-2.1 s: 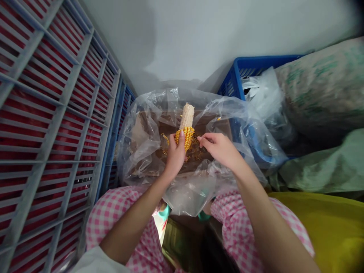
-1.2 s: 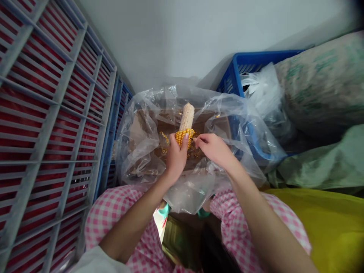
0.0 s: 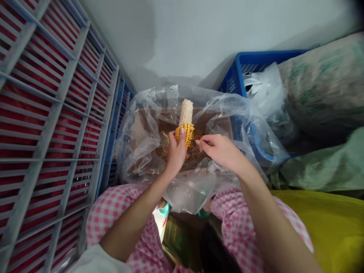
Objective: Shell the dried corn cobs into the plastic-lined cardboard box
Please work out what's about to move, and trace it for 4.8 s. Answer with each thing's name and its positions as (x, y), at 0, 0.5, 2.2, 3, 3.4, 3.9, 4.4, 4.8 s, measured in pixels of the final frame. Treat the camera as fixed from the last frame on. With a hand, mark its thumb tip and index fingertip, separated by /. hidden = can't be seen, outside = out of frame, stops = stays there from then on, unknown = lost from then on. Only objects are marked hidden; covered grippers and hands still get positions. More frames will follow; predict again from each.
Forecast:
right hand: (199, 142)/(201, 153) (192, 144)/(191, 151) (191, 141)/(191, 150) (195, 143)/(196, 152) (189, 146)/(188, 150) (200, 138)/(200, 149) (200, 139)/(200, 149) (199, 143)/(198, 150)

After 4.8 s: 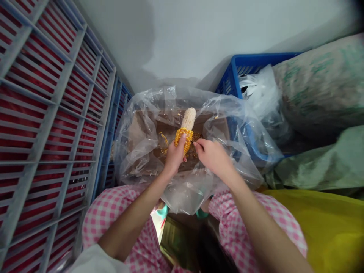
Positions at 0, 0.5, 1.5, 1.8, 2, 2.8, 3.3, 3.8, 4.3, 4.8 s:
partly shelled corn cob: (185, 130) (184, 129) (181, 128) (176, 130) (172, 124) (177, 121) (183, 122) (179, 121) (183, 121) (173, 123)
small green-handled screwdriver: (193, 143) (187, 134) (188, 137) (186, 133) (189, 133) (193, 139) (191, 139) (196, 139) (199, 141) (184, 135)
right hand: (196, 144)/(195, 151) (188, 136)/(187, 145) (191, 139)/(188, 147) (187, 135)/(184, 145) (190, 134)/(188, 141) (193, 140)/(194, 147) (194, 141)/(195, 147) (195, 140)/(196, 144) (198, 140)/(196, 145) (185, 140)/(181, 148)

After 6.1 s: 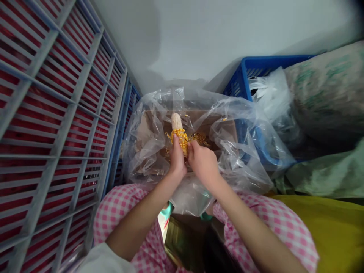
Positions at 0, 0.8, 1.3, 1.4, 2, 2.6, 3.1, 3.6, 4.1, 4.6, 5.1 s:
partly shelled corn cob: (179, 133) (199, 128) (182, 128) (179, 128) (190, 124) (193, 125) (197, 128) (188, 133) (186, 127) (188, 127) (190, 128)
small green-handled screwdriver: (188, 142) (202, 143) (189, 141) (193, 139) (200, 143) (209, 144) (204, 144) (198, 137) (199, 142) stops
left hand: (176, 135)/(186, 139) (192, 129)/(196, 141) unknown
right hand: (190, 146)/(191, 150) (204, 147)/(204, 151) (192, 146)/(192, 149) (195, 143)/(195, 147) (203, 145)/(202, 149) (208, 144)/(207, 148) (207, 145)/(208, 150) (199, 141)/(199, 146) (202, 143)/(201, 148) (203, 144)/(204, 150) (204, 145)/(205, 151)

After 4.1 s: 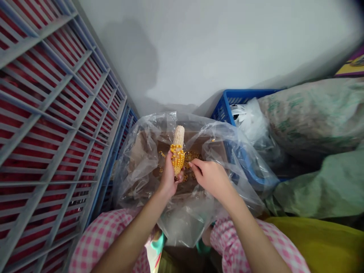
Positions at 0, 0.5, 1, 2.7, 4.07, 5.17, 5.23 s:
partly shelled corn cob: (178, 149) (180, 149) (182, 150) hidden (170, 148) (193, 150) (192, 151)
small green-handled screwdriver: (190, 163) (191, 164) (191, 165) (180, 162) (182, 156) (200, 148) (199, 145)
right hand: (193, 165)/(192, 169) (194, 166)/(195, 171) (195, 166)/(196, 172) (182, 166)/(180, 168) (182, 155)/(181, 161) (194, 147)/(196, 159) (195, 146)/(196, 159)

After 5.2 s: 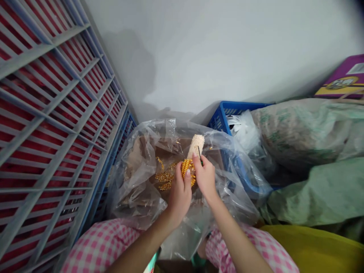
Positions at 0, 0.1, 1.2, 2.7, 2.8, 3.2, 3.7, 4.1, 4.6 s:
partly shelled corn cob: (193, 158) (192, 159) (199, 162) (198, 163) (198, 163) (195, 164) (194, 167) (193, 170) (201, 163)
small green-handled screwdriver: (200, 156) (199, 153) (211, 159) (209, 158) (209, 158) (207, 158) (206, 158) (206, 159) (217, 157)
left hand: (187, 171)/(184, 163) (186, 170)/(184, 163) (195, 175)/(190, 167) (184, 168)/(186, 165) (183, 167)/(186, 164) (183, 166)/(185, 167) (188, 161)/(194, 166) (185, 162)/(195, 165) (199, 175)/(192, 163)
right hand: (194, 155)/(195, 167) (196, 154)/(196, 167) (200, 151)/(200, 150) (200, 149)/(199, 149) (200, 149)/(199, 149) (197, 151)/(197, 149) (196, 151)/(196, 149) (196, 151)/(196, 150) (208, 147)/(206, 149)

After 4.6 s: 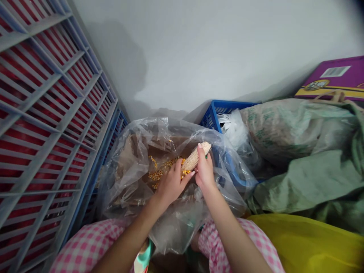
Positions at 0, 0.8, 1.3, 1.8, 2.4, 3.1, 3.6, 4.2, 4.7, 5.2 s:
partly shelled corn cob: (192, 160) (192, 161) (193, 160) (192, 159) (192, 163) (190, 164) (173, 153) (178, 152) (175, 153) (167, 152)
small green-handled screwdriver: (207, 154) (210, 155) (211, 154) (211, 153) (207, 154) (210, 154) (193, 154) (188, 166) (180, 166) (182, 158)
left hand: (191, 172)/(184, 161) (174, 158)/(175, 153) (184, 166)/(185, 161) (184, 165)/(181, 157) (184, 167)/(185, 173) (173, 159)/(178, 160) (169, 153)/(173, 160) (175, 158)/(174, 163) (172, 158)/(172, 165) (163, 154)/(167, 158)
right hand: (199, 145)/(198, 147) (203, 146)/(202, 148) (200, 145)/(200, 148) (198, 145)/(198, 147) (193, 148)/(197, 151) (198, 146)/(198, 150) (193, 151)/(191, 160) (189, 166)/(190, 172) (182, 170)/(180, 172) (183, 161)/(180, 161)

